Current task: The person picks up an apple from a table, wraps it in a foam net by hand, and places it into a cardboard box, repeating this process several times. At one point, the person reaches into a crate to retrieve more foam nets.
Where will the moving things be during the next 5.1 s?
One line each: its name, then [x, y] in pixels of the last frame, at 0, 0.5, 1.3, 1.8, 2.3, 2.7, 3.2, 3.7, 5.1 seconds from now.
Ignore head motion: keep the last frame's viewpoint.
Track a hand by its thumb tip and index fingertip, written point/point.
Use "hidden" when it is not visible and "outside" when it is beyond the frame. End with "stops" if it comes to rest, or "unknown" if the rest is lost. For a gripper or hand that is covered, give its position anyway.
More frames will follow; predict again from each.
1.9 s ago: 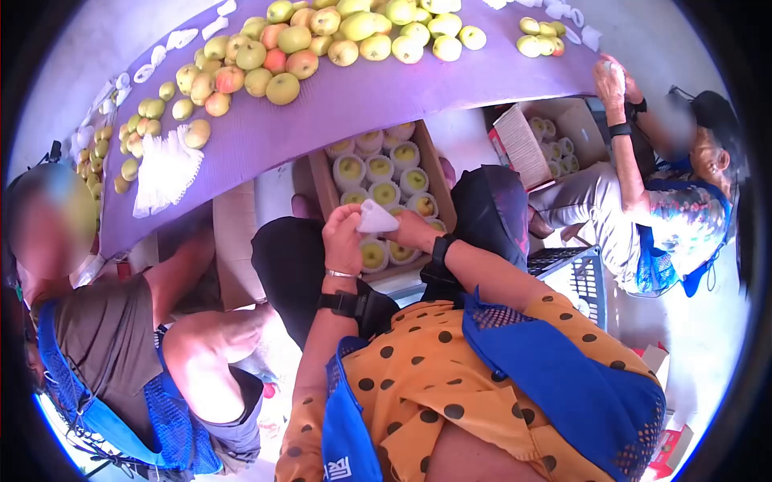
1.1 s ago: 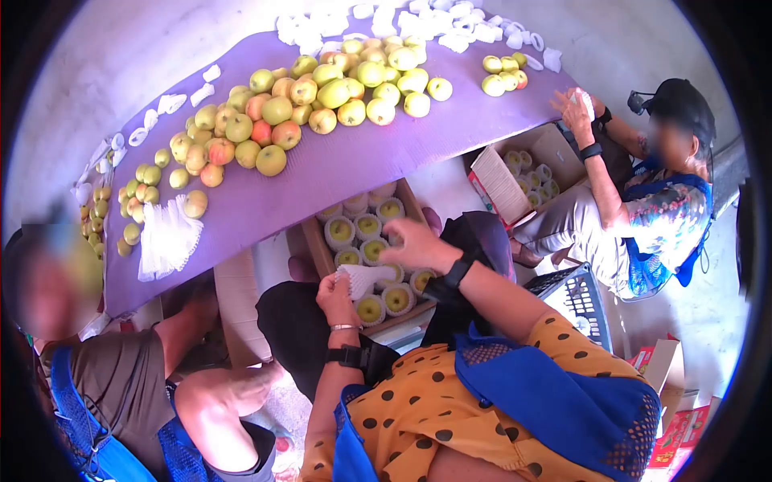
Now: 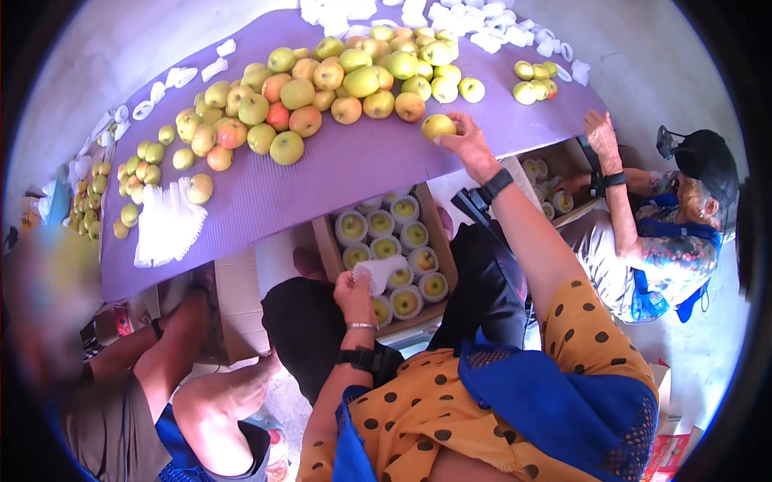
yellow apple: [439, 129] [393, 285] [399, 273] [385, 275] [388, 275] [387, 276] [385, 279] [379, 277] [382, 272]
left hand: [363, 270]/[361, 270] [366, 272]/[360, 273] [386, 280]/[379, 277] [374, 277]/[367, 267] [381, 281]/[370, 274] [378, 278]/[368, 268] [381, 278]/[372, 267] [378, 276]/[372, 268] [378, 279]/[377, 263]
right hand: [437, 140]/[450, 117] [405, 282]/[386, 272] [394, 286]/[401, 258] [400, 285]/[395, 258] [402, 281]/[397, 257] [403, 280]/[397, 258] [403, 282]/[397, 263] [415, 245]/[418, 234] [390, 285]/[386, 275]

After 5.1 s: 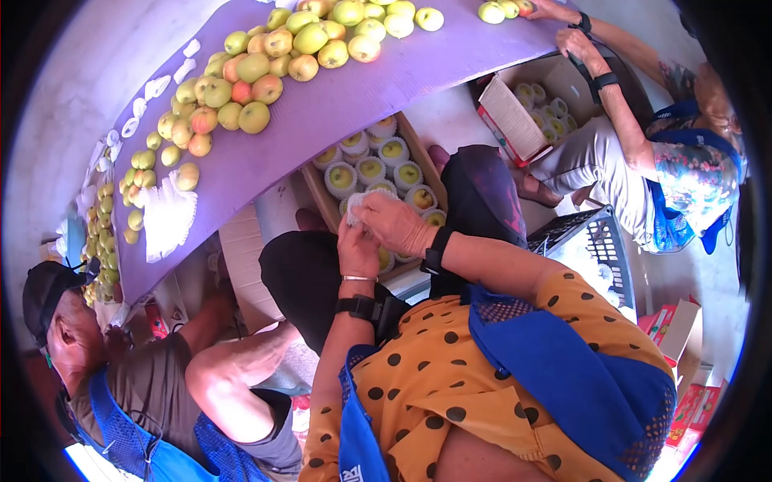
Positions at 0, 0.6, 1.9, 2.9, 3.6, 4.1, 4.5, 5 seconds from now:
white foam net sleeve: [358, 207] [361, 222] [359, 232] [365, 199] [352, 209] [347, 208] [350, 206] [354, 206]
yellow apple: [359, 212] [364, 218] [358, 229] [364, 194] [351, 207] [346, 206] [350, 204] [354, 204]
left hand: [357, 220]/[356, 205] [338, 224]/[349, 204] [336, 227]/[354, 212] [313, 242]/[331, 238] [316, 234]/[336, 231] [322, 232]/[342, 230] unknown
right hand: [368, 223]/[361, 214] [385, 212]/[381, 202] [378, 219]/[377, 204] [365, 185]/[365, 187] [349, 204]/[359, 191] [346, 200]/[351, 175] [349, 197]/[357, 173] [353, 205]/[363, 192]

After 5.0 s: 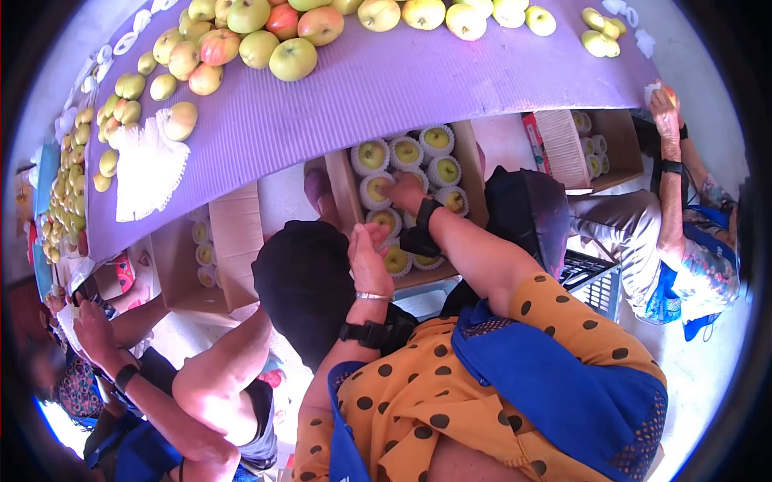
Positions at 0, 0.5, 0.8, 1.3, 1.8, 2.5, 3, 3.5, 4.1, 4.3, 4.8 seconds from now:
white foam net sleeve: hidden hidden hidden hidden hidden [577, 326] [454, 228] [389, 239] [409, 232] [420, 234] [415, 233]
left hand: [354, 225]/[375, 226] [356, 224]/[376, 225] [353, 224]/[372, 224] [355, 216]/[372, 213] [380, 215]/[392, 218] [378, 214]/[394, 219] [420, 266]/[432, 256] [391, 240]/[379, 218] [411, 241]/[398, 221] [407, 245]/[404, 220] [415, 243]/[400, 227]
right hand: [379, 191]/[390, 176] [376, 187]/[382, 172] [379, 185]/[388, 169] [572, 198]/[566, 179] [595, 348]/[594, 349] [581, 338]/[579, 335] [467, 225]/[468, 216] [408, 247]/[399, 234] [418, 248]/[414, 236] [424, 236]/[417, 220] [427, 244]/[419, 230]

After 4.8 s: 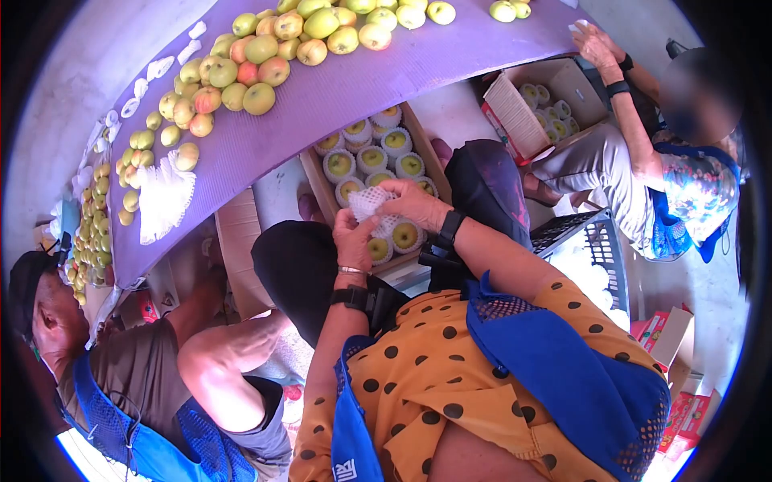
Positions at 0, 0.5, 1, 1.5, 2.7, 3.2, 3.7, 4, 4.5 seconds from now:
white foam net sleeve: [372, 207] [374, 207] [376, 211] [380, 212] [354, 213] [365, 209] [360, 220] [363, 229] hidden
left hand: [375, 216]/[360, 207] [364, 214]/[348, 210] [379, 220]/[364, 206] [364, 214]/[355, 212] [355, 213]/[342, 200] [371, 210]/[363, 194] [364, 210]/[356, 202] [356, 207]/[357, 209] [383, 216]/[388, 236]
right hand: [380, 212]/[372, 203] [382, 205]/[375, 197] [388, 202]/[381, 192] [392, 199]/[393, 191] [380, 212]/[378, 171] [374, 239]/[368, 208] [372, 243]/[364, 236] [374, 253]/[378, 251] [377, 244]/[383, 238]

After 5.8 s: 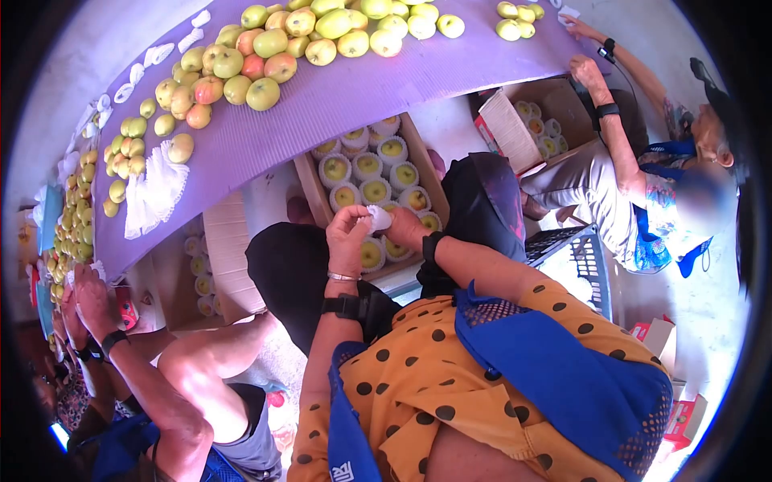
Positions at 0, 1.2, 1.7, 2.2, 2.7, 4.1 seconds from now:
white foam net sleeve: [378, 218] [358, 214] [353, 207] [355, 208] [353, 209] [374, 202]
large green apple: [263, 94] [263, 94] [260, 97] [283, 105] [383, 193] [375, 214]
left hand: [367, 220]/[365, 211] [336, 214]/[336, 215] [333, 210]/[333, 210] [337, 209]/[336, 211] [351, 210]/[346, 215] [384, 218]/[368, 209]
right hand: [379, 228]/[378, 225] [380, 195]/[386, 171] [251, 112]/[244, 89] [263, 120]/[271, 97] [394, 191]/[365, 185] [391, 228]/[377, 197]

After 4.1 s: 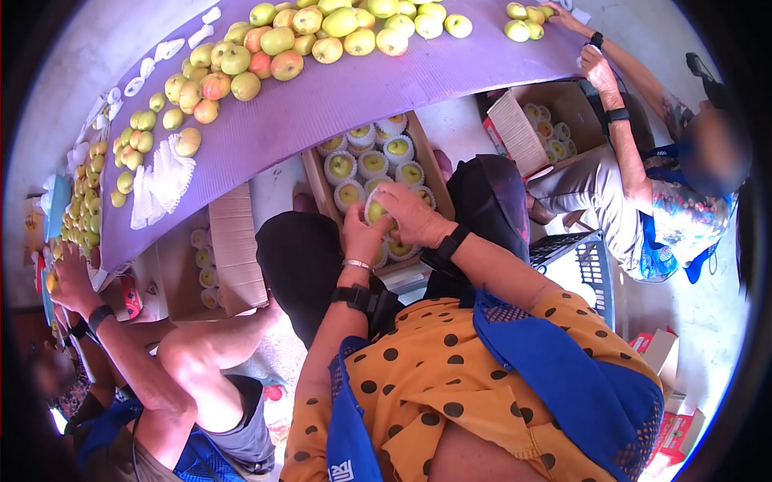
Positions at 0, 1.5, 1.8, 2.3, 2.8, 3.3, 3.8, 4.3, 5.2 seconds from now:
white foam net sleeve: [376, 200] [380, 200] [383, 203] [382, 204] [375, 209] [357, 210] [377, 215] [392, 228] [375, 216]
large green apple: [378, 212] [370, 211] [373, 213] [376, 214] [375, 214] [360, 204] [378, 211] [395, 224] [375, 210]
left hand: [386, 216]/[371, 207] [371, 212]/[361, 198] [370, 211]/[366, 202] [370, 212]/[368, 201] [377, 215]/[367, 201] [344, 211]/[359, 195] [364, 214]/[366, 194] [381, 223]/[380, 201] [349, 209]/[369, 195]
right hand: [392, 226]/[379, 195] [406, 180]/[411, 169] [403, 187]/[410, 183] [397, 198]/[399, 191] [389, 204]/[384, 192] [375, 238]/[369, 229] [398, 201]/[396, 186] [401, 193]/[398, 199] [403, 194]/[402, 191]

